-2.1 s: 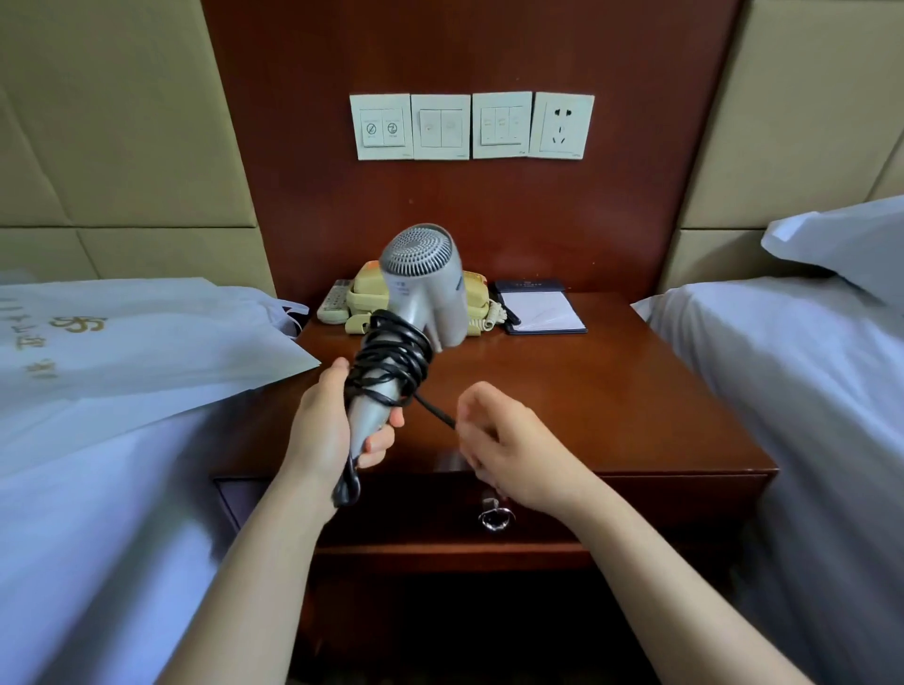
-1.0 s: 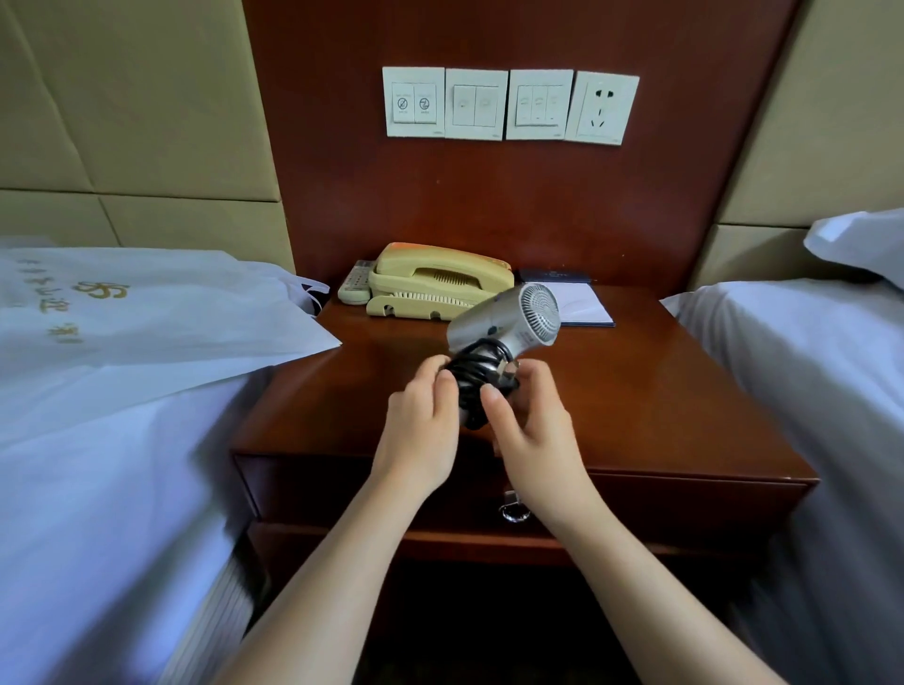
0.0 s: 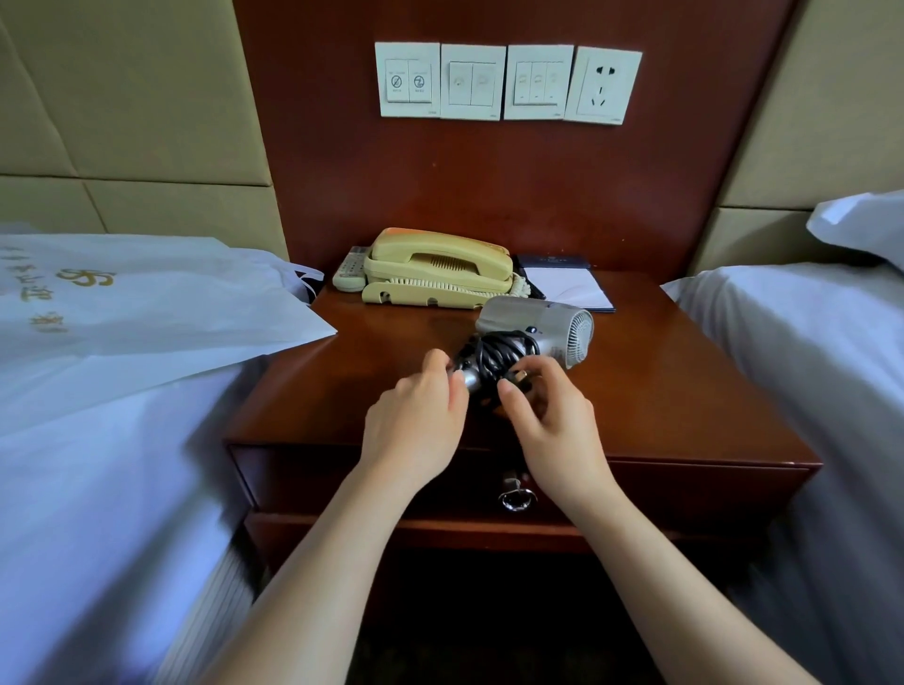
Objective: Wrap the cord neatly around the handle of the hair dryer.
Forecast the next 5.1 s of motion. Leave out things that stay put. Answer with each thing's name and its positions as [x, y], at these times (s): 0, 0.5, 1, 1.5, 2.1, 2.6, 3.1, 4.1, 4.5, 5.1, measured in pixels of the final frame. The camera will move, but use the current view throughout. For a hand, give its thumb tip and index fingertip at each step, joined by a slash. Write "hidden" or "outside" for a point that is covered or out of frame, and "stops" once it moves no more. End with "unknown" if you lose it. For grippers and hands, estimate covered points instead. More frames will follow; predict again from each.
silver hair dryer with black cord: [508, 349] [510, 341] [516, 355] [516, 352] [522, 353] [529, 358] [526, 357] [526, 353] [529, 353] [529, 365]
left hand: [459, 362]/[451, 360] [423, 378]/[447, 421] [449, 379]/[458, 354] [487, 389]/[486, 384] [472, 378]/[468, 361] [456, 363]/[463, 370] [465, 397]/[475, 388] [461, 367]/[473, 349] [465, 357]/[474, 349] [465, 357]/[478, 357]
right hand: [501, 379]/[504, 375] [515, 355]/[515, 336] [524, 341]/[523, 298] [503, 347]/[517, 343] [490, 372]/[479, 347] [475, 382]/[469, 352] [483, 385]/[486, 375] [485, 352]/[478, 358] [487, 349]/[480, 356] [492, 351]/[486, 361]

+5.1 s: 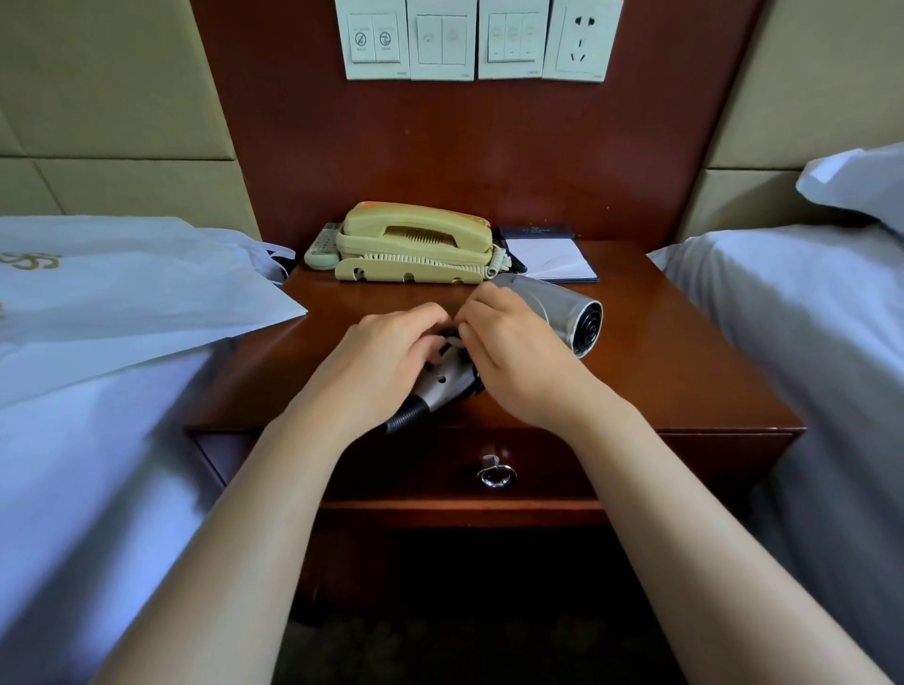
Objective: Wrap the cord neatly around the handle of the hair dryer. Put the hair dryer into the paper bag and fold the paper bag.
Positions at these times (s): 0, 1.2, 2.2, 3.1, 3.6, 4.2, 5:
silver hair dryer with black cord: [503, 336] [509, 339] [506, 335] [476, 328] [487, 332] [560, 314] [588, 315]
left hand: [435, 330]/[449, 330] [443, 346]/[446, 341] [485, 333]/[453, 362] [426, 322]/[423, 376] [472, 326]/[467, 363] [560, 328]/[577, 350] [200, 338]/[202, 346]
right hand: [462, 322]/[459, 335] [522, 337]/[530, 379] [498, 356]/[500, 373] [491, 355]/[497, 364] [493, 338]/[490, 323] [580, 319]/[583, 296] [328, 314]/[326, 341]

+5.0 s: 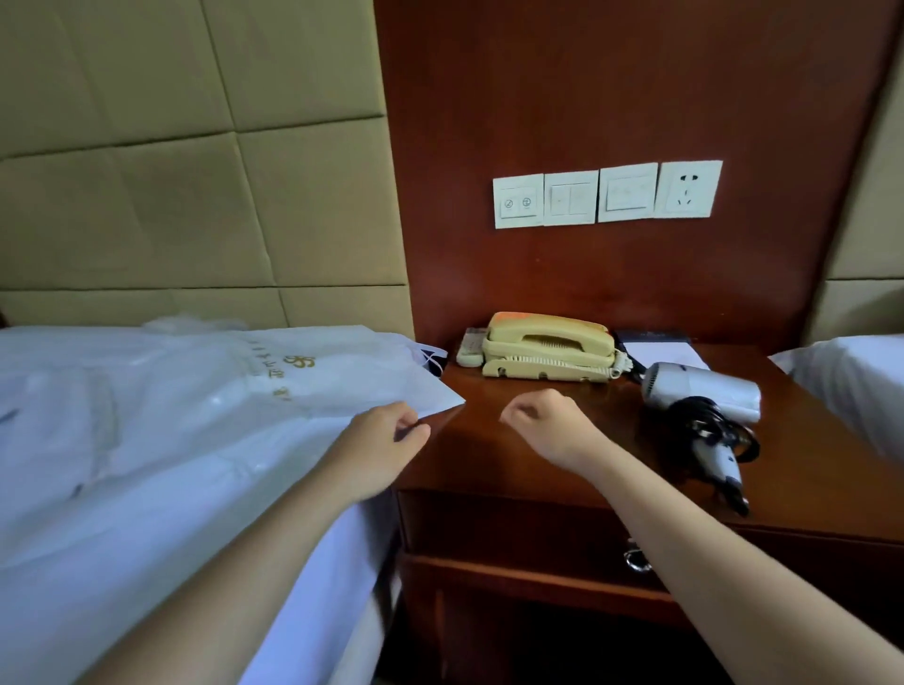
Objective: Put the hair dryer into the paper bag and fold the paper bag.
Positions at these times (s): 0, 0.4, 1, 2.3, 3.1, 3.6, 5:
white paper bag with gold logo: [212, 403] [201, 406] [191, 405] [567, 398] [602, 407] [613, 408] [712, 465]
left hand: [427, 423]/[420, 428] [360, 433]/[338, 416] [323, 425]/[300, 444] [649, 471]/[639, 437] [642, 439]/[650, 480] [564, 410]/[581, 420] [621, 342]/[602, 304]
right hand: [506, 409]/[501, 429] [450, 397]/[460, 394] [438, 377]/[430, 379] [679, 466]/[647, 450] [633, 447]/[654, 424] [725, 420]/[770, 345] [678, 341]/[599, 303]

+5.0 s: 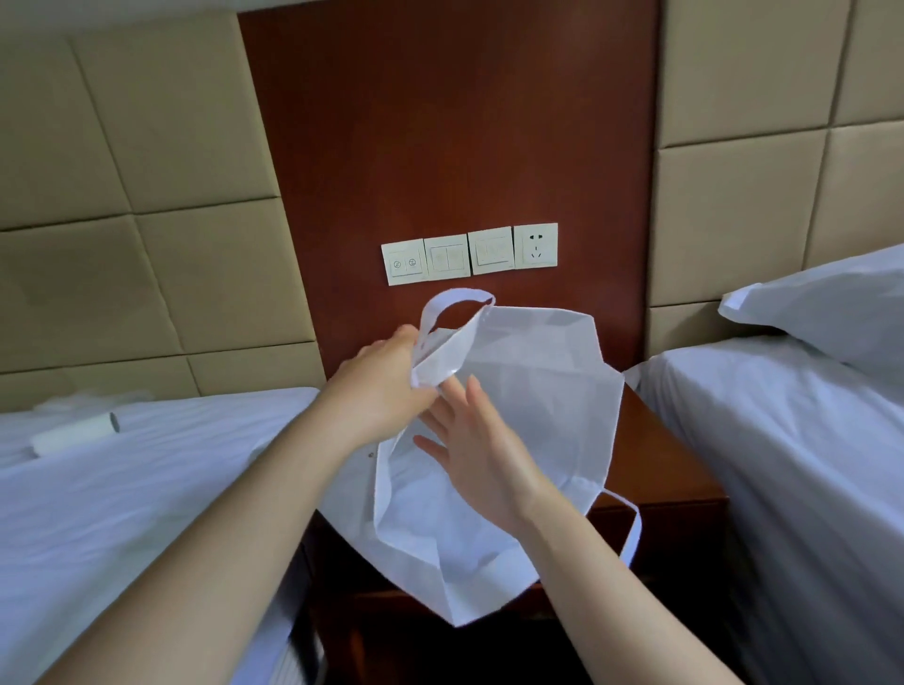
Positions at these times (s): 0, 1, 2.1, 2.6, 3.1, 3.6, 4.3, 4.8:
silver hair dryer with black cord: hidden hidden [555, 427] [582, 388] [604, 359] [492, 461] [488, 433] [476, 444]
white paper bag with gold logo: [466, 459] [443, 438] [406, 482] [411, 483] [461, 450] [471, 452] [514, 467] [493, 478]
left hand: [433, 380]/[424, 353] [376, 329]/[372, 357] [344, 357]/[338, 403] [367, 352]/[352, 382] [423, 327]/[387, 362] [444, 287]/[385, 316] [439, 255]/[355, 285] [432, 282]/[361, 317]
right hand: [454, 377]/[413, 354] [603, 347]/[579, 349] [507, 424]/[581, 400] [575, 371]/[598, 365] [624, 344]/[593, 331] [472, 448]/[479, 448] [474, 417]/[509, 419] [453, 437]/[447, 442]

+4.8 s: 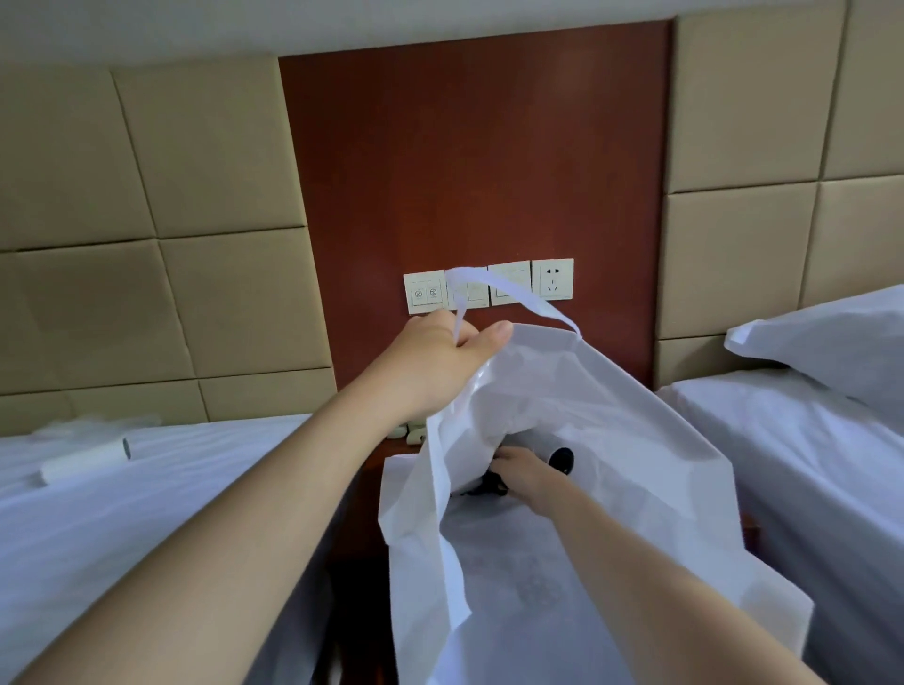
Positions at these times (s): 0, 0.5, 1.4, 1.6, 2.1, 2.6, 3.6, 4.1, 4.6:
silver hair dryer with black cord: [511, 473] [540, 491] hidden hidden hidden hidden hidden hidden hidden
white paper bag with gold logo: [565, 508] [579, 606] [569, 656] [542, 625] [545, 611] [552, 612] [541, 487] [514, 475] [506, 477]
left hand: [508, 319]/[447, 351] [561, 369]/[498, 409] outside/[485, 670] [442, 594]/[388, 554] [434, 636]/[440, 634] [390, 618]/[371, 598] [344, 457]/[406, 456] [419, 453]/[389, 437] [420, 458]/[391, 430]
right hand: [489, 466]/[481, 470] [562, 580]/[532, 555] [677, 590]/[679, 586] [647, 565]/[668, 512] [653, 606]/[633, 615] [691, 596]/[682, 577] [724, 416]/[663, 418] [608, 438]/[607, 424] [583, 450]/[600, 423]

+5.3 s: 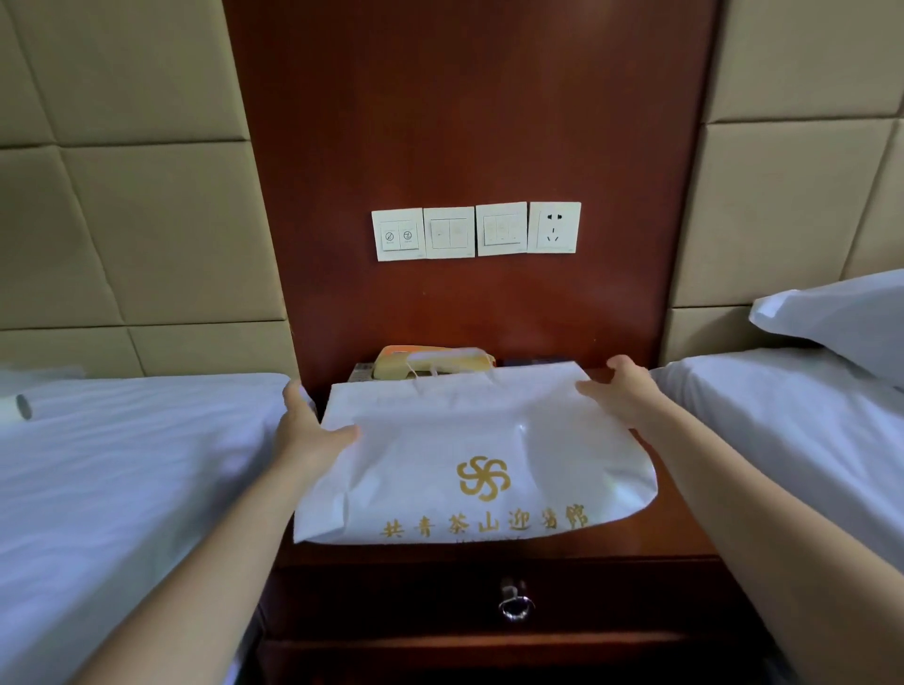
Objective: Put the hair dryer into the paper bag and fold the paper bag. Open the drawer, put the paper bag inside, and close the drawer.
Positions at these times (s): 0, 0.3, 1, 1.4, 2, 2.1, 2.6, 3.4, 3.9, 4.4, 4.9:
white paper bag with gold logo: [473, 455] [476, 476] [476, 483] [488, 485] [485, 485] [485, 485] [485, 485] [485, 485] [485, 485] [484, 480] [482, 478]
wooden drawer with ring pull: [516, 602] [516, 602] [516, 602] [516, 602] [516, 602] [516, 602] [513, 615] outside stops
left hand: [356, 422]/[300, 380] [336, 461]/[310, 497] [316, 519]/[301, 506] [352, 522]/[329, 488] [488, 635]/[477, 599] [496, 627]/[491, 599] [447, 638]/[438, 573] outside [398, 494]/[397, 516] [395, 454]/[302, 440] [370, 443]/[347, 466]
right hand: [575, 382]/[601, 372] [600, 435]/[606, 462] [621, 471]/[642, 500] [642, 461]/[647, 457] [543, 616]/[547, 607] [527, 607]/[527, 611] [519, 601]/[512, 635] outside [610, 486]/[618, 527] [557, 433]/[618, 421] [551, 426]/[590, 439]

